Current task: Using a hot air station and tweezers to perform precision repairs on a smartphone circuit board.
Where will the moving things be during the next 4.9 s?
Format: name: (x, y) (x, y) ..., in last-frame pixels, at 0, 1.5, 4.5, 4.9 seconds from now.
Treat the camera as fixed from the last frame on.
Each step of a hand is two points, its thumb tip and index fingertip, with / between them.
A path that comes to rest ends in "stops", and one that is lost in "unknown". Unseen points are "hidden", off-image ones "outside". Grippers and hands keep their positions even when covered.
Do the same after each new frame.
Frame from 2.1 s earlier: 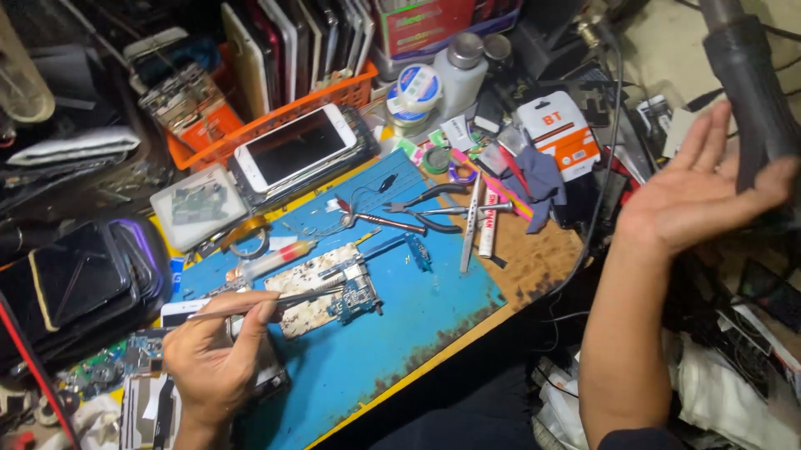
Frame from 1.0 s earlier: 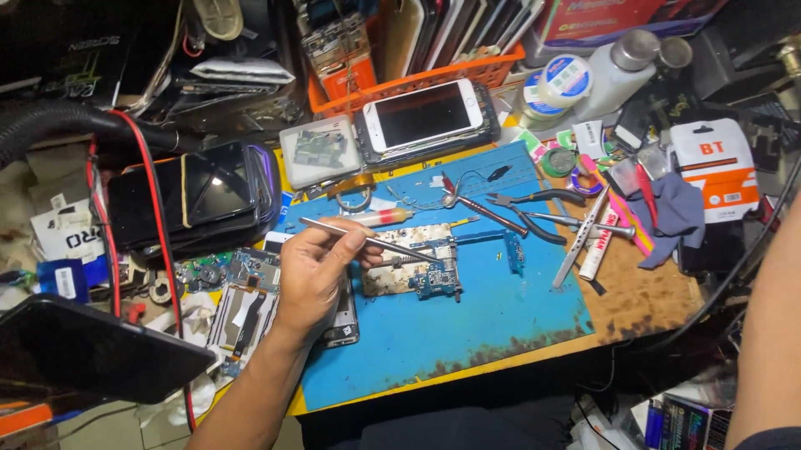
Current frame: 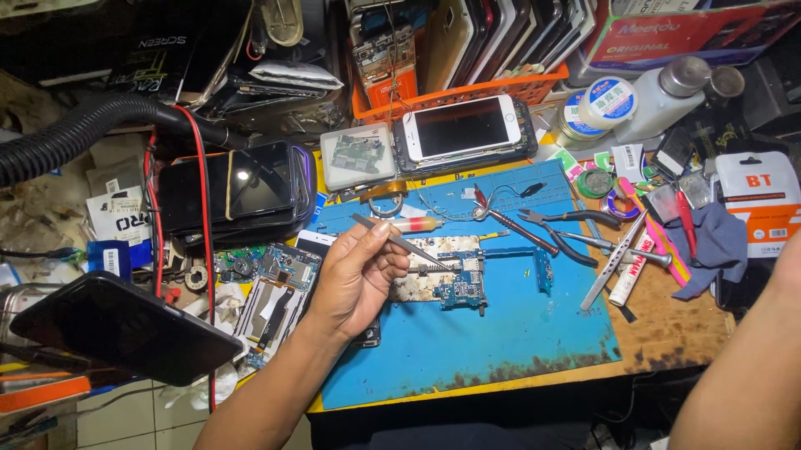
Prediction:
plain metal tweezers: (400, 241) (425, 231) (439, 269) (446, 261)
blue-handled soldering iron: hidden hidden outside (615, 329)
left hand: (381, 227)/(395, 232) (429, 258)/(421, 237) (445, 274)/(448, 264) (445, 269)/(449, 261)
right hand: (771, 231)/(786, 226) (473, 241)/(476, 229) outside (635, 348)/(660, 339)

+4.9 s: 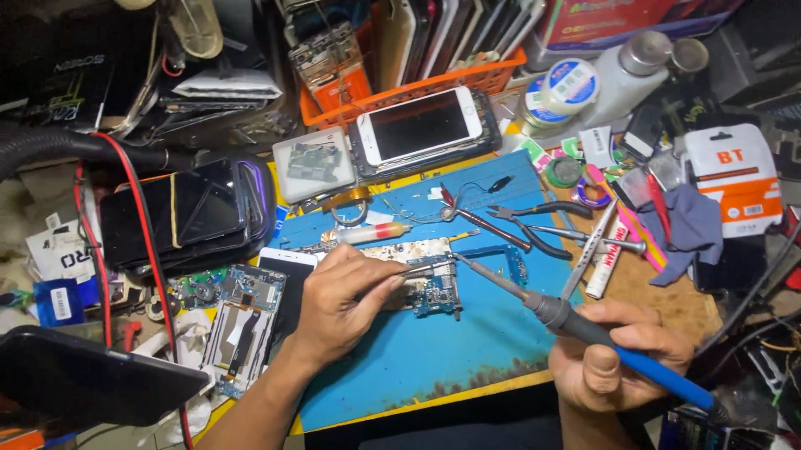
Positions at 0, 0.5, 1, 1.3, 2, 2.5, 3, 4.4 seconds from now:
blue-handled soldering iron: (582, 329) (569, 312) (564, 305) (563, 304) (563, 302) (564, 298) stops
right hand: (602, 348)/(628, 336) (589, 324)/(610, 316) (582, 314)/(601, 305) (582, 313)/(600, 303) (581, 310)/(597, 302) (586, 306)/(596, 295) (584, 297)/(591, 288) (583, 299)/(591, 289)

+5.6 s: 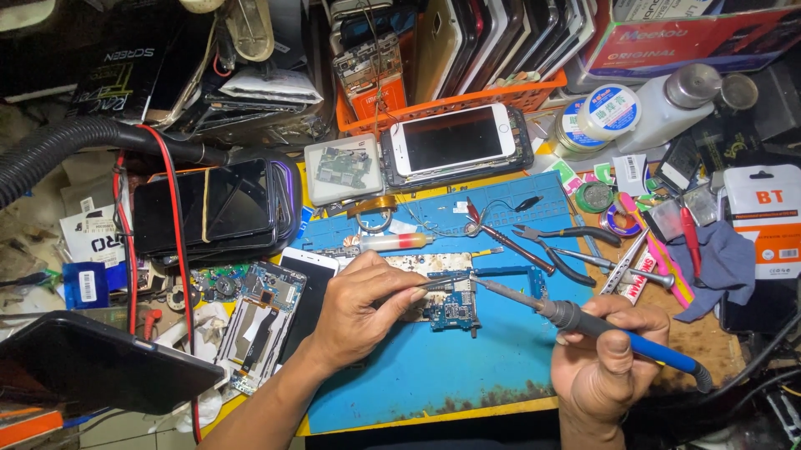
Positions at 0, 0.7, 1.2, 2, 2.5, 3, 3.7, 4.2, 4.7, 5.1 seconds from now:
plain metal tweezers: (417, 286) (418, 291) (416, 294) (418, 293) (418, 294) (419, 294) (374, 256) (352, 246) (418, 300) (450, 299)
left hand: (420, 291)/(427, 283) (423, 298)/(430, 288) (423, 300)/(432, 289) (424, 299)/(433, 288) (424, 300)/(433, 289) (424, 298)/(431, 291) (382, 262)/(387, 258) (365, 244)/(360, 246) (424, 307)/(427, 299) (443, 300)/(433, 299)
right hand: (613, 333)/(620, 324) (614, 340)/(617, 324) (613, 341)/(614, 324) (612, 339)/(614, 324) (614, 341)/(615, 325) (615, 338)/(617, 324) outside outside unknown

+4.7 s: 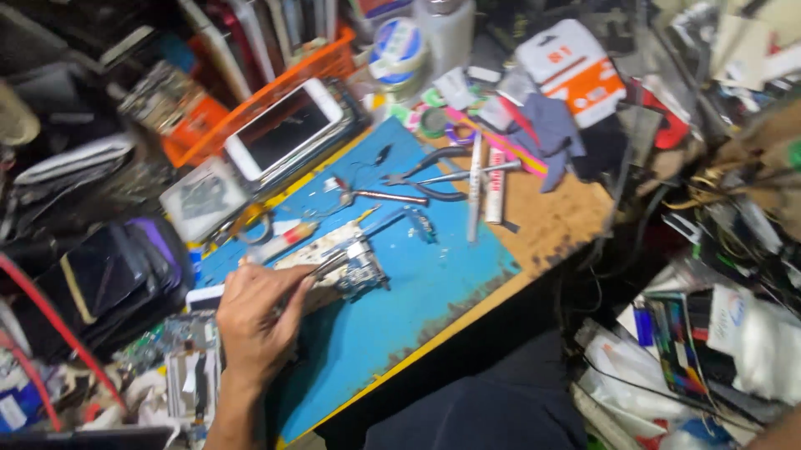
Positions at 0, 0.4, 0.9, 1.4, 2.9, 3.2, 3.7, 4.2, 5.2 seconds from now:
plain metal tweezers: (304, 276) (325, 263) (291, 261) (257, 281) (301, 299) stops
tape-wrapped metal tweezers: (474, 188) (474, 188) (474, 188) (474, 188) (474, 188) (474, 188) (474, 188) (474, 188) (450, 263)
left hand: (311, 280)/(313, 272) (319, 266)/(311, 269) (284, 256)/(286, 280) (291, 280)/(271, 248) (312, 283)/(317, 281) stops

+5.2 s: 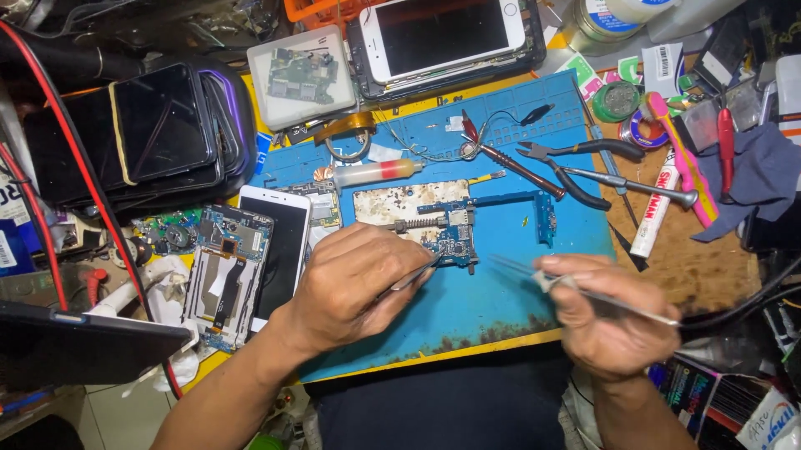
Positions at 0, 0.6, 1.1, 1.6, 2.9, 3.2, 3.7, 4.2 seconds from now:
tape-wrapped metal tweezers: (582, 290) (524, 279) stops
right hand: (561, 290)/(585, 279) (504, 276)/(522, 271) stops

